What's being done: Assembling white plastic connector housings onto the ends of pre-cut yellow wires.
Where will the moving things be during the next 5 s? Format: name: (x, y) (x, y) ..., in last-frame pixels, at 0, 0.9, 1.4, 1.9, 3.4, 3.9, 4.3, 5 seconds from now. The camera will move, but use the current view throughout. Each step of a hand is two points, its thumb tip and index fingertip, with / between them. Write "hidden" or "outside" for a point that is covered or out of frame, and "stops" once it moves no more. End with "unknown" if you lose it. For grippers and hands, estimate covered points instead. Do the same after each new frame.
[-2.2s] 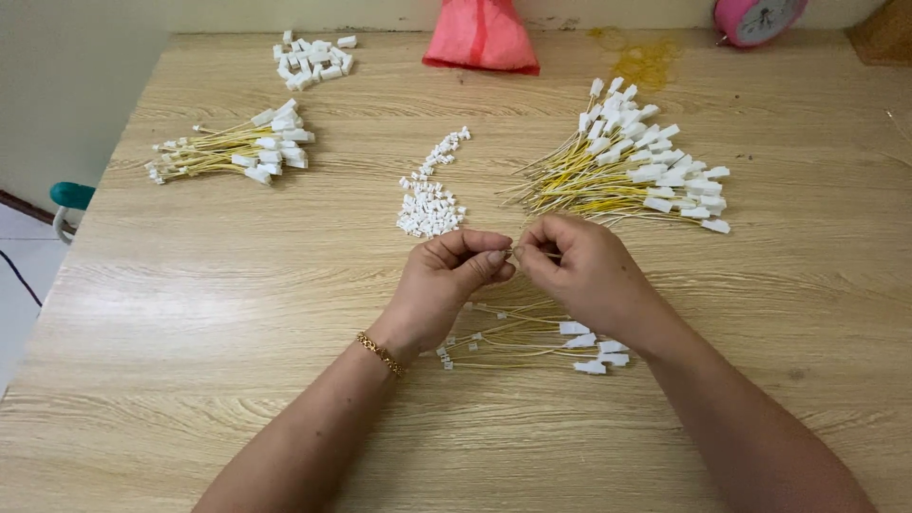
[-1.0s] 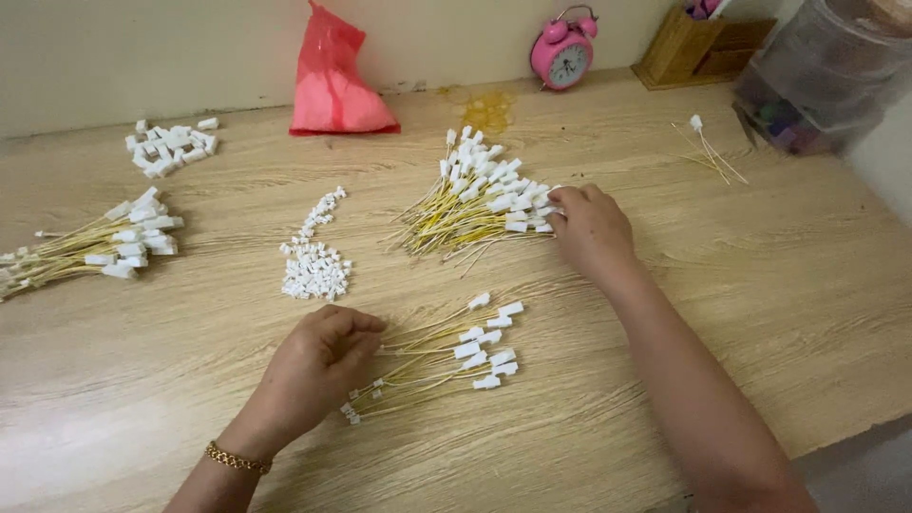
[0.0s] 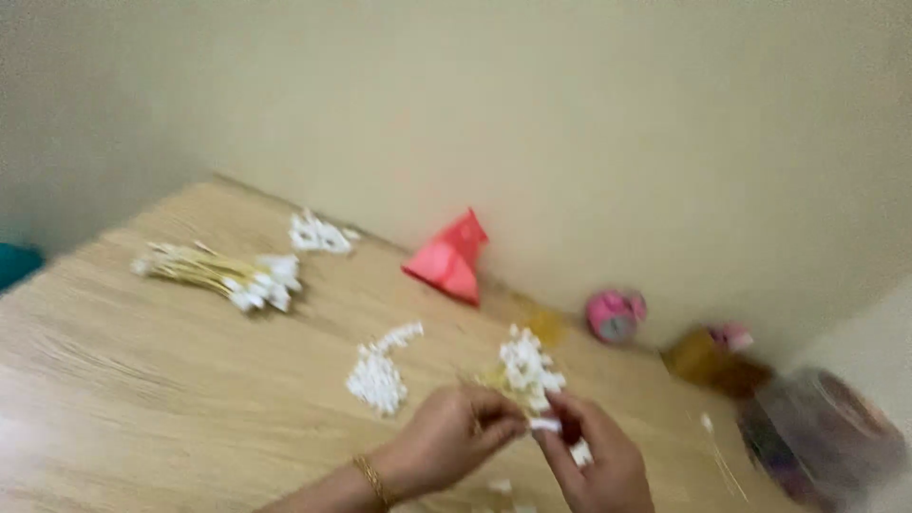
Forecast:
yellow wire pair with white plug: (522, 418) (513, 449) (518, 445) (522, 451) (528, 450) (526, 453) (520, 453) (516, 458)
small white connector housing: hidden hidden hidden hidden hidden (420, 423) (459, 417) (469, 434)
left hand: (516, 431)/(516, 424) (488, 440)/(489, 439) (480, 436)/(485, 431) (484, 440)/(486, 440) (409, 415)/(411, 406) (423, 430)/(413, 426) (452, 418)/(468, 410) (461, 431)/(470, 426)
right hand: (542, 436)/(555, 402) (507, 447)/(508, 436) (509, 444)/(508, 442) (503, 443)/(498, 438) (505, 441)/(506, 447) (501, 444)/(500, 446) (499, 449)/(495, 451) (494, 450)/(493, 456)

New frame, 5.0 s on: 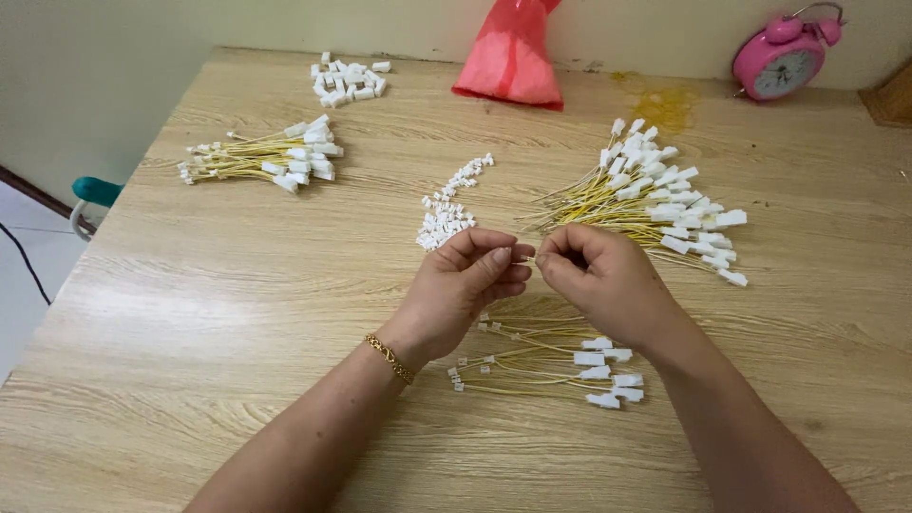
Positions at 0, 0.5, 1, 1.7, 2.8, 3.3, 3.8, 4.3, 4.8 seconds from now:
yellow wire pair with white plug: (574, 262) (573, 262) (564, 270) (554, 319) (554, 319) (554, 319) hidden hidden hidden
yellow wire pair with white plug: hidden hidden hidden (622, 241) (592, 239) (590, 246) (572, 254) (579, 249) (583, 256)
small white connector housing: (512, 251) (519, 258) (528, 269) hidden hidden hidden hidden hidden hidden
left hand: (501, 250)/(511, 243) (505, 260)/(518, 250) (516, 266)/(529, 256) (510, 314)/(515, 295) (586, 248)/(582, 187) (512, 263)/(518, 261) (533, 257)/(529, 251) (520, 251)/(526, 244) (521, 247)/(525, 247)
right hand: (543, 261)/(544, 267) (543, 263)/(545, 267) (535, 262)/(535, 267) (672, 245)/(690, 238) (654, 255)/(654, 245) (673, 247)/(675, 240) (548, 257)/(547, 250) (564, 251)/(566, 252) (559, 257)/(556, 261)

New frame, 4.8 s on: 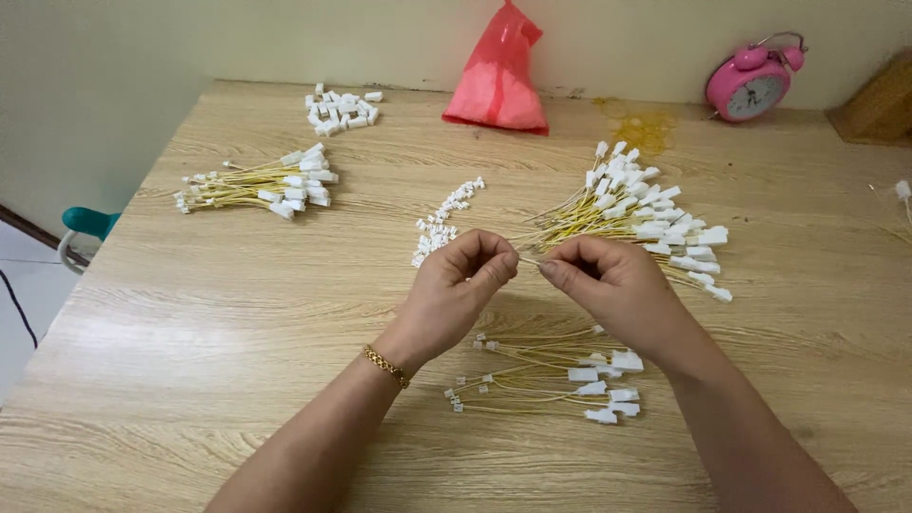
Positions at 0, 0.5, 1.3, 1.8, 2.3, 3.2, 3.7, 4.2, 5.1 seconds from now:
yellow wire pair with white plug: (570, 268) (571, 268) (569, 270) (571, 269) (568, 271) (570, 270) (565, 271) (556, 281) (550, 288)
small white connector housing: hidden hidden hidden hidden hidden (464, 260) (472, 261) (499, 270) (509, 281)
left hand: (511, 261)/(514, 261) (516, 262)/(521, 265) (512, 257)/(520, 267) (510, 262)/(519, 267) (512, 267)/(520, 269) (463, 279)/(461, 276) (475, 269)/(463, 261) (485, 270)/(499, 258) (494, 285)/(505, 276)
right hand: (547, 269)/(545, 273) (542, 270)/(538, 268) (540, 270)/(543, 274) (539, 269)/(542, 273) (538, 274)/(541, 276) (536, 270)/(537, 274) (533, 270)/(534, 274) (526, 282)/(529, 287) (523, 290)/(529, 287)

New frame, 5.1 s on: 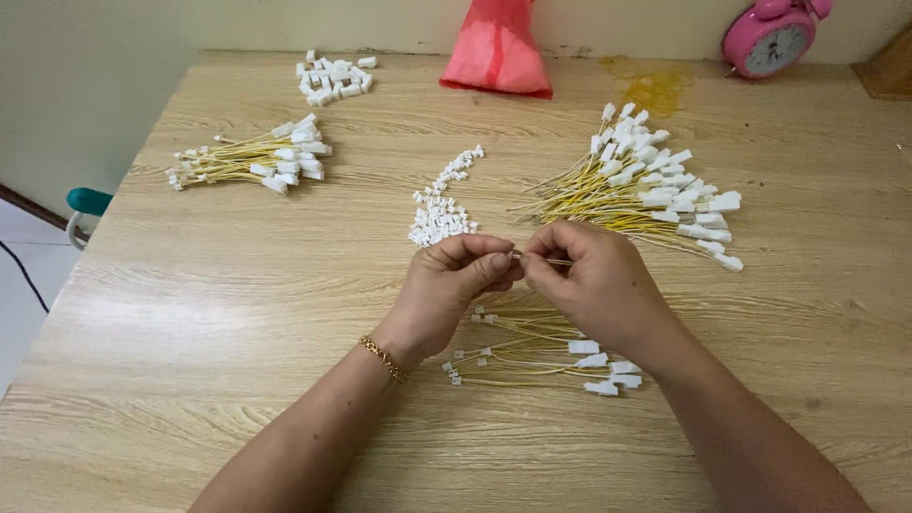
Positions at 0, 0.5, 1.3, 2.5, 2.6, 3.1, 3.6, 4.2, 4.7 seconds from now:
yellow wire pair with white plug: (556, 261) (557, 272) (568, 307) hidden hidden hidden hidden hidden hidden
yellow wire pair with white plug: hidden hidden (672, 230) (549, 251) (548, 250) (550, 253) (560, 262) (549, 265) (567, 263)
left hand: (498, 258)/(509, 249) (506, 270)/(513, 263) (556, 260)/(553, 221) (486, 249)/(500, 247) (485, 255)/(497, 249) (490, 255)/(499, 255) (497, 262)/(500, 254) (492, 264)/(497, 265) (472, 265)/(467, 262)
right hand: (527, 263)/(533, 259) (530, 269)/(530, 273) (742, 243)/(760, 223) (527, 257)/(527, 254) (528, 253)/(528, 251) (527, 259)/(526, 257) (533, 259)/(528, 263) (524, 265)/(524, 264) (533, 260)/(537, 267)

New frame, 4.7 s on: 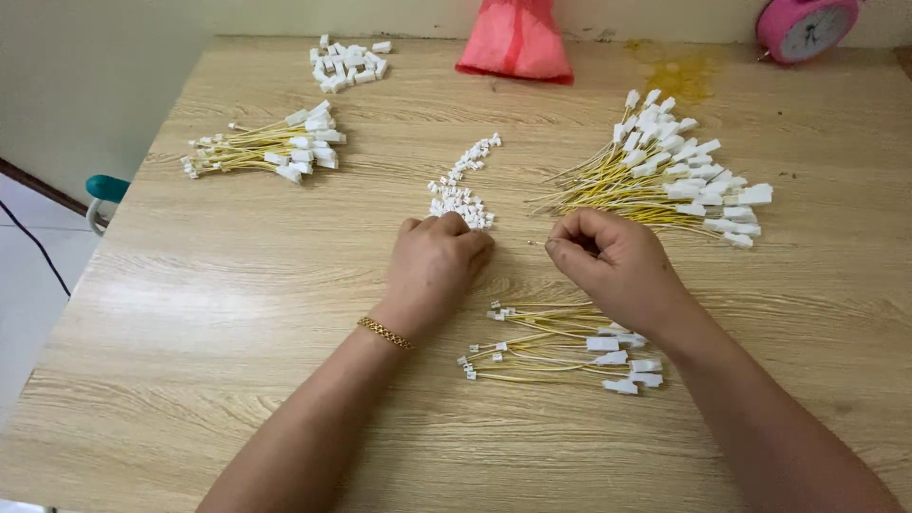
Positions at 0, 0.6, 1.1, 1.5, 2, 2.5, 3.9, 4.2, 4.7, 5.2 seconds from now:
left hand: (488, 251)/(483, 248) (514, 250)/(524, 241) (515, 246)/(523, 252) (511, 248)/(522, 241) (524, 265)/(528, 252) (517, 260)/(525, 260) (513, 257)/(528, 245) (516, 260)/(530, 247) (521, 260)/(532, 259) (518, 260)/(526, 257)
right hand: (552, 246)/(555, 253) (554, 246)/(554, 255) (547, 252)/(546, 255) (550, 249)/(549, 254) (551, 251)/(551, 256) (547, 261)/(550, 262) stops

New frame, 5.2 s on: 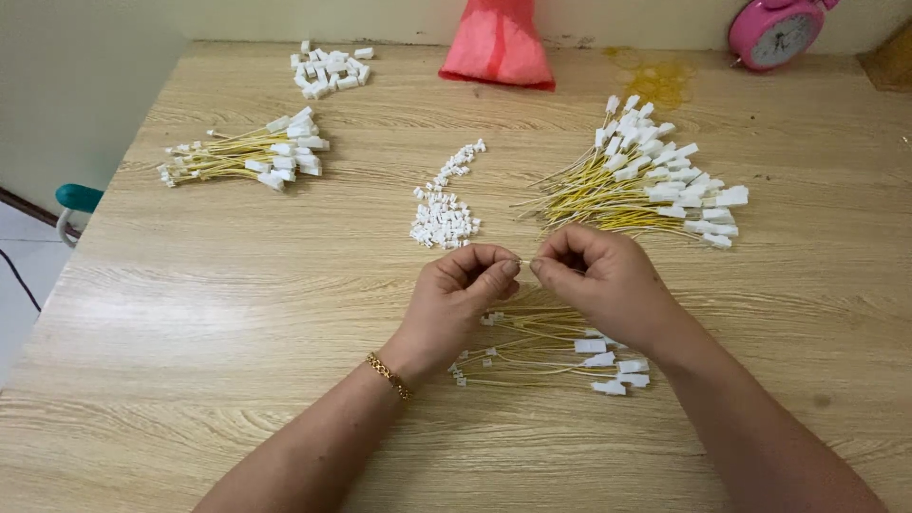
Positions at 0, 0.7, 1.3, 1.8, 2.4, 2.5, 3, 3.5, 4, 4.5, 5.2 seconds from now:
yellow wire pair with white plug: (570, 265) (567, 270) (566, 271) (565, 264) (551, 267) (553, 267) (556, 265) (567, 270) (566, 275) (560, 290) (564, 311)
small white connector housing: (517, 264) (513, 265) (516, 269) (514, 263) (507, 261) (509, 263) (511, 260) (516, 267) (517, 273) (516, 284) hidden
left hand: (507, 267)/(515, 264) (502, 264)/(518, 253) (504, 268)/(518, 256) (501, 264)/(515, 253) (493, 258)/(507, 251) (494, 259)/(510, 252) (498, 261)/(511, 250) (508, 271)/(508, 247) (509, 277)/(510, 253) (508, 285)/(514, 269) (529, 360)/(538, 321)
right hand: (538, 268)/(539, 270) (538, 271)/(540, 273) (536, 274)/(540, 277) (535, 267)/(535, 260) (526, 271)/(537, 261) (527, 275)/(538, 261) (530, 268)/(539, 260) (537, 271)/(537, 275) (534, 277)/(535, 282) (533, 291)/(535, 287) (708, 249)/(715, 228)

